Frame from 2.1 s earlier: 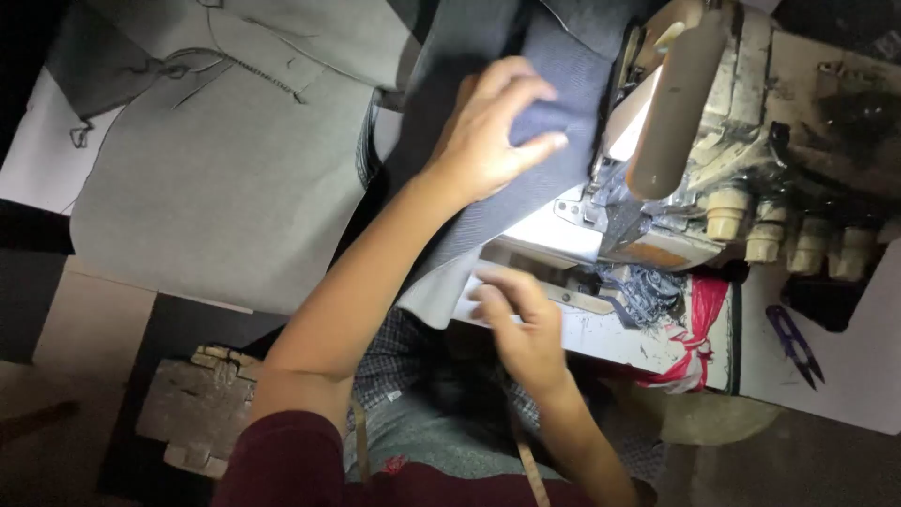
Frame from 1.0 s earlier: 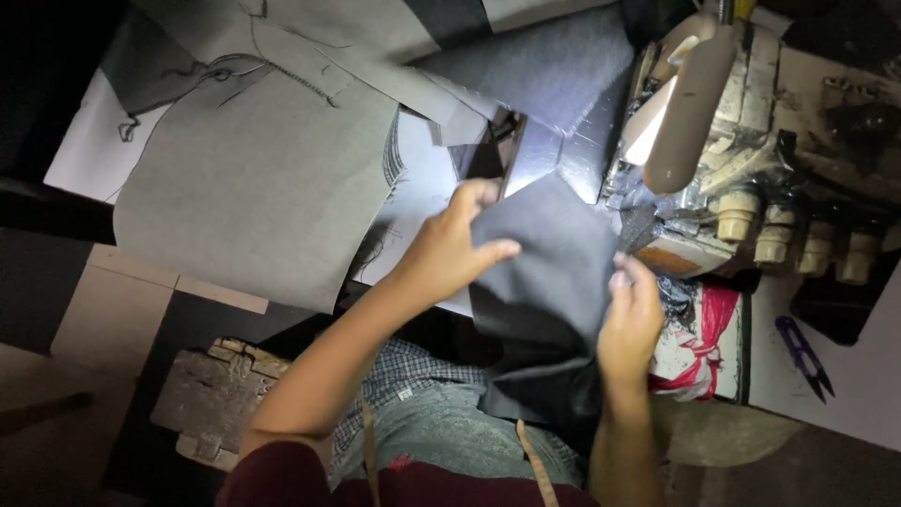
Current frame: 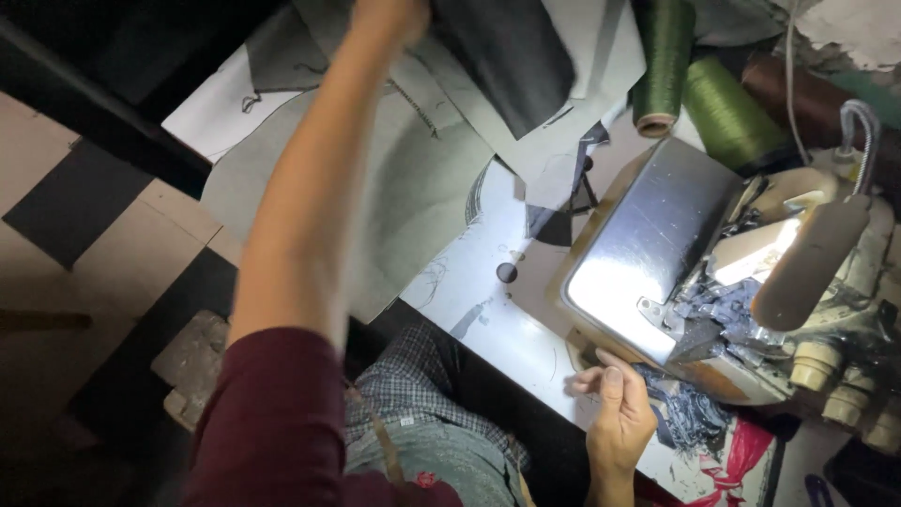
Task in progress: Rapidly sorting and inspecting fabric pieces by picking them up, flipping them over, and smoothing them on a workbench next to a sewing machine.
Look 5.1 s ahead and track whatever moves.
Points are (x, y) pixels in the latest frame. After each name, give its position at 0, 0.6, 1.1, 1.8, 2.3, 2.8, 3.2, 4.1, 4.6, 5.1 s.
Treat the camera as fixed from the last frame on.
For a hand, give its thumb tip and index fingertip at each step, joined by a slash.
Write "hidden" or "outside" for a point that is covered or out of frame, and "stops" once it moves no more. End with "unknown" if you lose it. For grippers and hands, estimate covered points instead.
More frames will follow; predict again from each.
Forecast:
dark denim piece with grey reverse: (387, 197) (331, 185) (333, 185) (335, 186) (341, 180) (414, 275) (444, 448) (543, 327) (529, 263) (533, 260)
left hand: (407, 37)/(408, 34) (419, 236)/(413, 215) (414, 230)/(416, 213) (408, 216)/(408, 210) (387, 223)/(424, 225) (436, 390)/(429, 375) (424, 439)/(455, 417) (643, 241)/(626, 233) (647, 314)/(655, 279) (642, 336)/(656, 268)
right hand: (612, 373)/(599, 354) (595, 373)/(591, 357) (592, 369)/(589, 353) (590, 367)/(587, 352) (565, 363)/(558, 345) (507, 420)/(505, 421) (510, 428)/(497, 412) (658, 390)/(662, 375) (650, 400)/(644, 380) (645, 401)/(638, 381)

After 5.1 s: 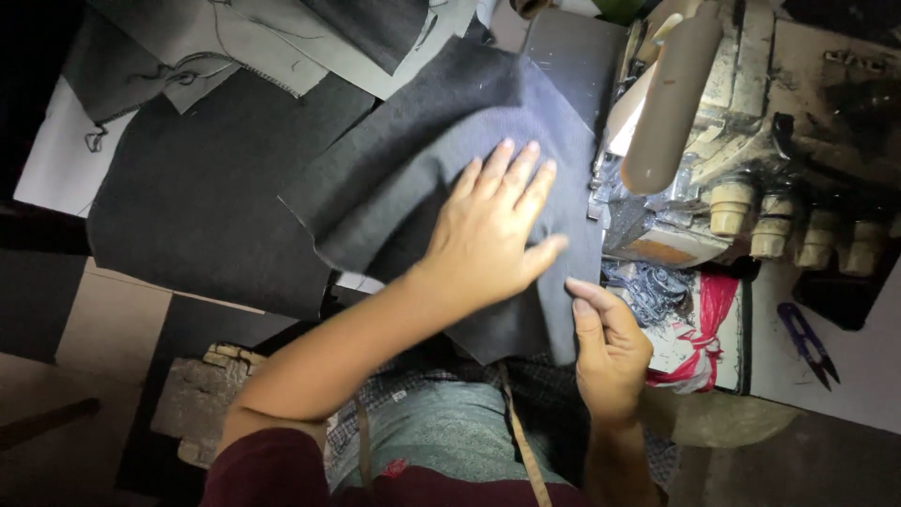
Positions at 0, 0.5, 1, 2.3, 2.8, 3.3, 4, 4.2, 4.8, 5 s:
dark denim piece with grey reverse: (450, 197) (514, 159) (534, 119) (537, 346) outside outside outside stops
dark denim piece with grey reverse: (204, 197) (204, 197) (204, 197) (204, 197) (204, 197) (204, 197) (187, 223) (234, 211) (474, 304) (490, 291)
left hand: (561, 239)/(552, 163) (579, 116)/(591, 61) (585, 49)/(589, 6) (488, 339)/(480, 337) outside outside (322, 117)/(314, 112) (183, 100)/(195, 96) (510, 257)/(523, 240) (517, 255)/(513, 229)
right hand: (583, 302)/(573, 284) (575, 268)/(587, 247) (564, 260)/(570, 238) (622, 273)/(605, 292) (630, 290)/(589, 279) (621, 285)/(587, 278) (588, 296)/(560, 298) (581, 302)/(550, 303) (488, 338)/(493, 301) (504, 357)/(506, 330)

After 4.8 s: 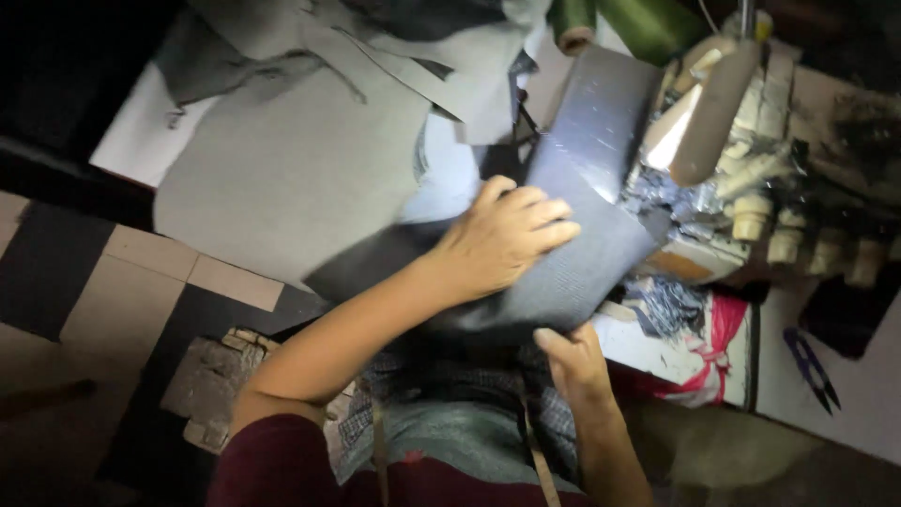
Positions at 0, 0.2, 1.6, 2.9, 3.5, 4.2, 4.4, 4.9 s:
dark denim piece with grey reverse: (528, 275) (542, 264) (561, 233) (591, 120) (552, 104) (556, 112) stops
dark denim piece with grey reverse: (282, 183) (282, 183) (282, 183) (282, 183) (286, 171) (293, 177) (376, 273) (539, 294)
left hand: (557, 242)/(569, 229) (564, 240)/(561, 218) (594, 264)/(583, 192) (553, 58)/(562, 39) (373, 215)/(372, 206) (338, 264)/(326, 214) (357, 331)/(391, 309) (594, 205)/(578, 199)
right hand: (525, 319)/(530, 288) (540, 335)/(542, 313) (576, 324)/(571, 307) (463, 183)/(497, 134) (443, 152)/(429, 128) (388, 249)/(361, 238) (449, 344)/(443, 322) (597, 318)/(617, 285)

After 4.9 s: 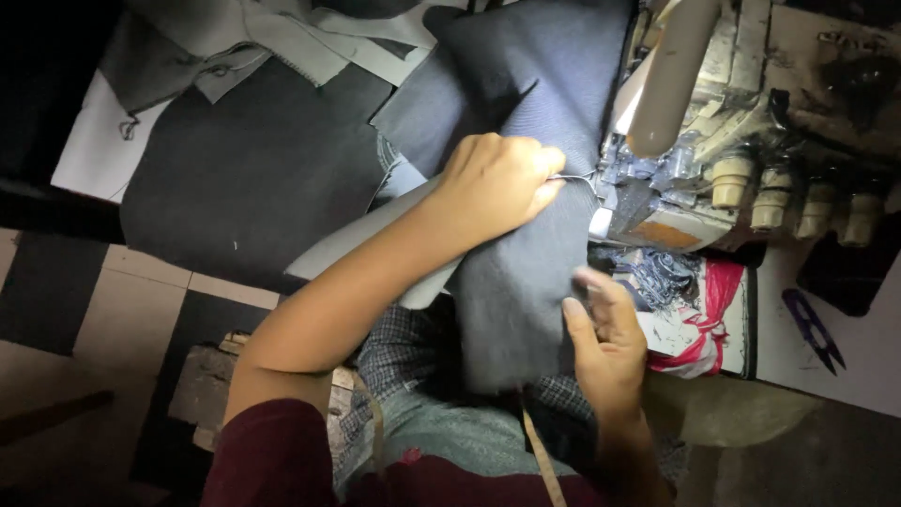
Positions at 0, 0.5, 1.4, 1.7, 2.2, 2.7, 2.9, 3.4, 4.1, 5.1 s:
dark denim piece with grey reverse: (514, 85) (514, 85) (514, 85) (514, 85) (514, 85) (514, 85) (514, 85) (514, 85) (514, 85) (454, 54)
dark denim piece with grey reverse: (507, 282) (536, 258) (536, 239) (522, 228) (502, 164) (502, 118) (503, 95) (528, 80) (536, 279) (389, 100)
left hand: (558, 182)/(541, 177) (563, 167)/(571, 146) (578, 148)/(571, 141) (576, 142)/(587, 120) (577, 205)/(580, 139) (587, 150)/(598, 82) (592, 127)/(602, 56) (522, 71)/(519, 34) (494, 306)/(500, 253) unknown
right hand: (571, 302)/(589, 265) (621, 285)/(609, 258) (613, 283)/(600, 258) (592, 278)/(582, 255) (584, 265)/(574, 243) (578, 237)/(584, 220) (579, 224)/(582, 206) (572, 258)/(564, 244) (635, 253)/(621, 261) (571, 270)/(555, 272)

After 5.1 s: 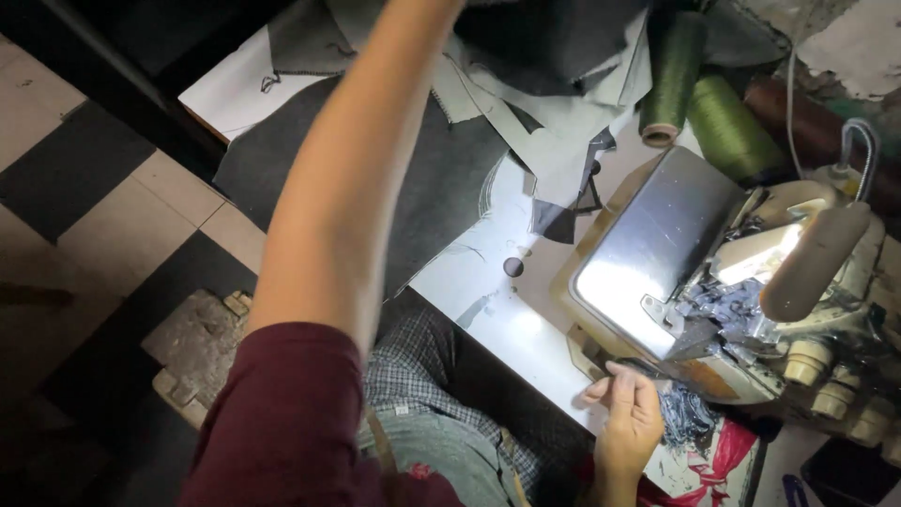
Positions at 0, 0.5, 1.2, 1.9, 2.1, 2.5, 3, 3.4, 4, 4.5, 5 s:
dark denim piece with grey reverse: (598, 149) (576, 135) (576, 135) (576, 135) (576, 135) (576, 135) (576, 135) (576, 135) (576, 135) hidden hidden
dark denim piece with grey reverse: (529, 174) (498, 87) stops
dark denim piece with grey reverse: (408, 190) (342, 186) (399, 198) (535, 330) (586, 350) (597, 334) (588, 314) (593, 313) (596, 267) (621, 246) (642, 209)
right hand: (624, 375)/(606, 370) (614, 372)/(597, 368) (623, 391)/(601, 384) (565, 418)/(572, 382) (610, 427)/(653, 395) (625, 420)/(625, 399) (623, 415)/(617, 398) (614, 403)/(612, 385) (600, 402)/(596, 383) (544, 320)/(543, 295) (495, 321)/(482, 305)

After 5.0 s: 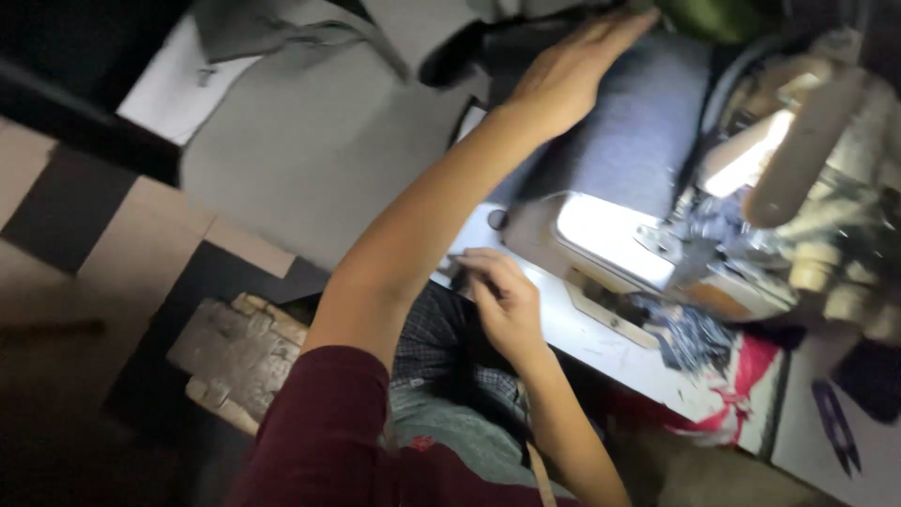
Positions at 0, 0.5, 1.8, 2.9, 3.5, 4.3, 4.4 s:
dark denim piece with grey reverse: (619, 127) (601, 101) stops
dark denim piece with grey reverse: (303, 155) (316, 148) (386, 329) (555, 274) (549, 232) (612, 148) (614, 138)
left hand: (575, 71)/(644, 20) (389, 225)/(381, 195) (433, 264)/(446, 237) (660, 207)/(664, 206) (647, 273)/(658, 192) (673, 137)/(717, 88) (675, 118)/(711, 73)
right hand: (476, 277)/(460, 264) (461, 273)/(448, 261) (504, 305)/(513, 292) (657, 323)/(645, 300) (644, 315)/(636, 293) (625, 270)/(647, 245) (622, 275)/(644, 249)

